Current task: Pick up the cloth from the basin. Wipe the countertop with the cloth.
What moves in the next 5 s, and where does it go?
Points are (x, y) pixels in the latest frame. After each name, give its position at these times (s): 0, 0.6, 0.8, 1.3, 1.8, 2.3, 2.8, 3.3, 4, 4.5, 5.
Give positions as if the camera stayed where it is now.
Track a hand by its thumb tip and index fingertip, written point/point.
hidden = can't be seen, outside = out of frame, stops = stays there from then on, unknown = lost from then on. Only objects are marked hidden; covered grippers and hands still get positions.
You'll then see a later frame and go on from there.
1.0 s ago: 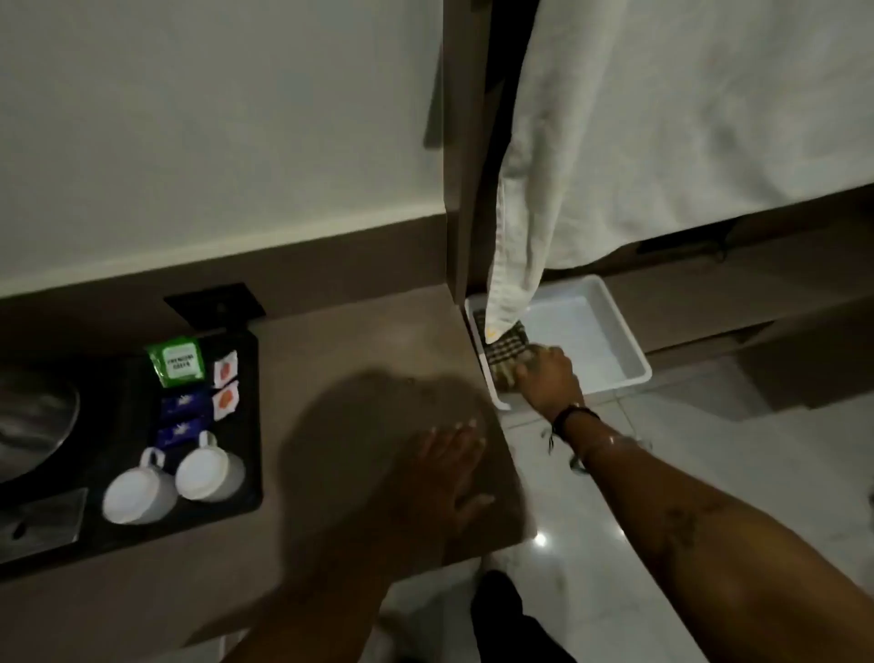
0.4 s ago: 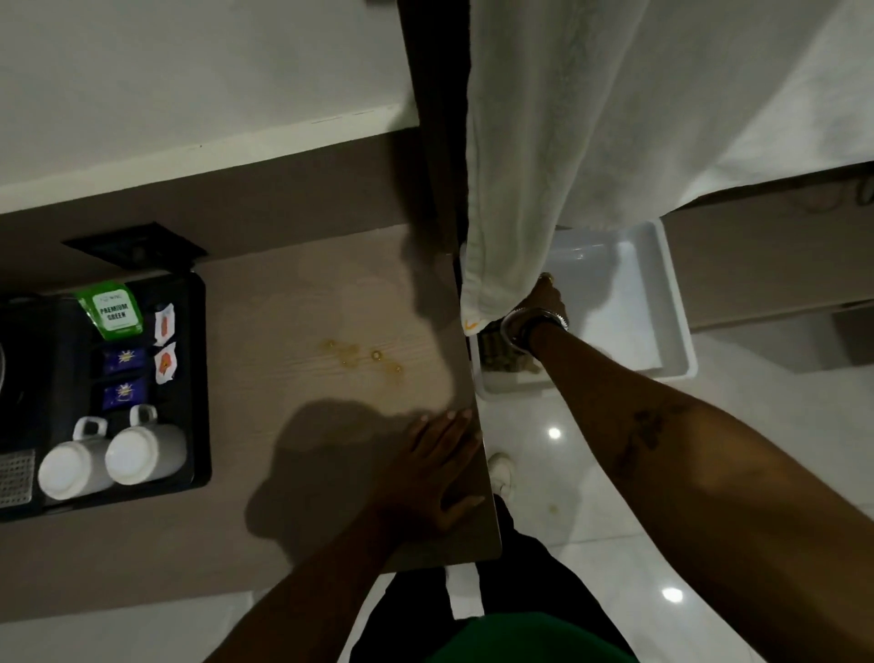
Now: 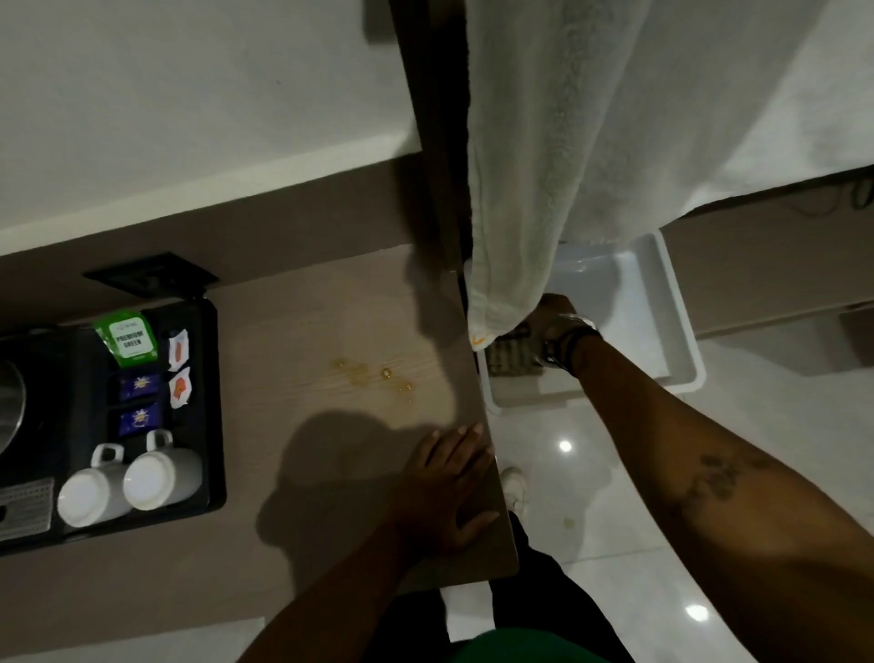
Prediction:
striped checkered cloth: (515, 351) (455, 422) (379, 483) (382, 480) (399, 356) (398, 434) (302, 437) (350, 417) (359, 483) (353, 302) (367, 406)
left hand: (494, 514)/(486, 448) (341, 535)/(334, 460) (284, 569)/(292, 489) (285, 564)/(290, 487) (285, 562)/(290, 487) (293, 561)/(287, 484) (289, 566)/(290, 488) (284, 567)/(286, 487) (288, 565)/(301, 506) (287, 563)/(304, 505) (251, 606)/(279, 555)
right hand: (513, 312)/(519, 314) (439, 453)/(462, 416) (325, 524)/(376, 493) (335, 509)/(387, 452) (347, 358)/(421, 323) (367, 448)/(404, 392) (273, 475)/(288, 417) (313, 458)/(348, 409) (317, 505)/(356, 454) (297, 327)/(332, 290) (330, 425)/(363, 379)

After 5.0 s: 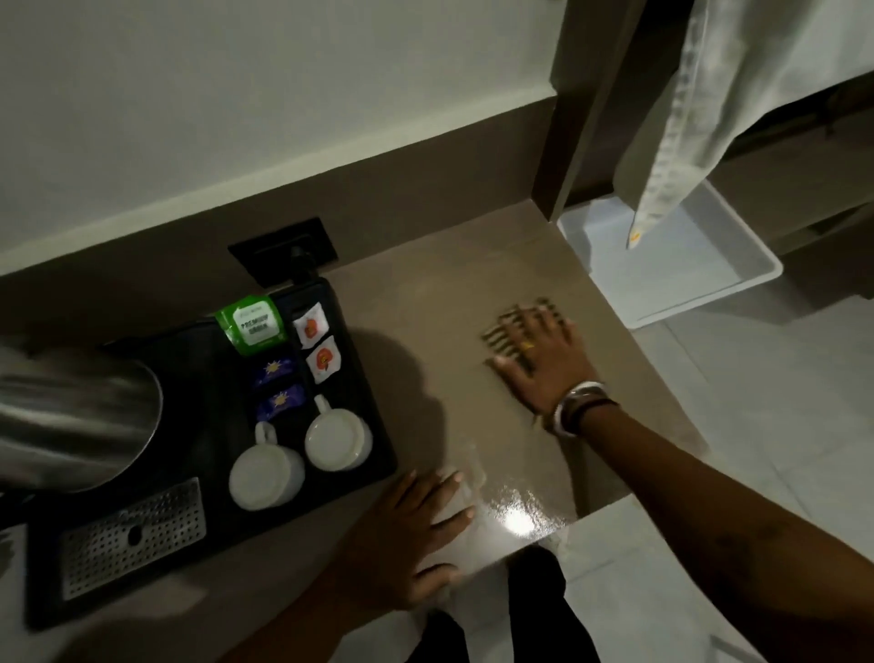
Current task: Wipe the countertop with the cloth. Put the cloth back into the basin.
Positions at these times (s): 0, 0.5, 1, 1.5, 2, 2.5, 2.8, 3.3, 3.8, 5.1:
striped checkered cloth: (523, 335) (457, 452) (457, 437) (562, 358) (562, 340) (523, 428) (526, 279) (592, 377) (421, 372) (605, 283)
left hand: (457, 567)/(469, 506) (421, 591)/(444, 534) (424, 589)/(445, 534) (422, 591)/(443, 535) (421, 587)/(443, 533) (421, 589)/(444, 535) (422, 589)/(443, 535) (423, 589)/(446, 535) (421, 593)/(445, 539) (568, 351)/(526, 329)
right hand: (495, 358)/(505, 318) (452, 494)/(449, 444) (429, 472)/(434, 425) (501, 380)/(527, 343) (519, 345)/(545, 313) (505, 450)/(510, 406) (481, 292)/(502, 265) (550, 375)/(568, 338) (407, 412)/(405, 356) (617, 250)/(614, 256)

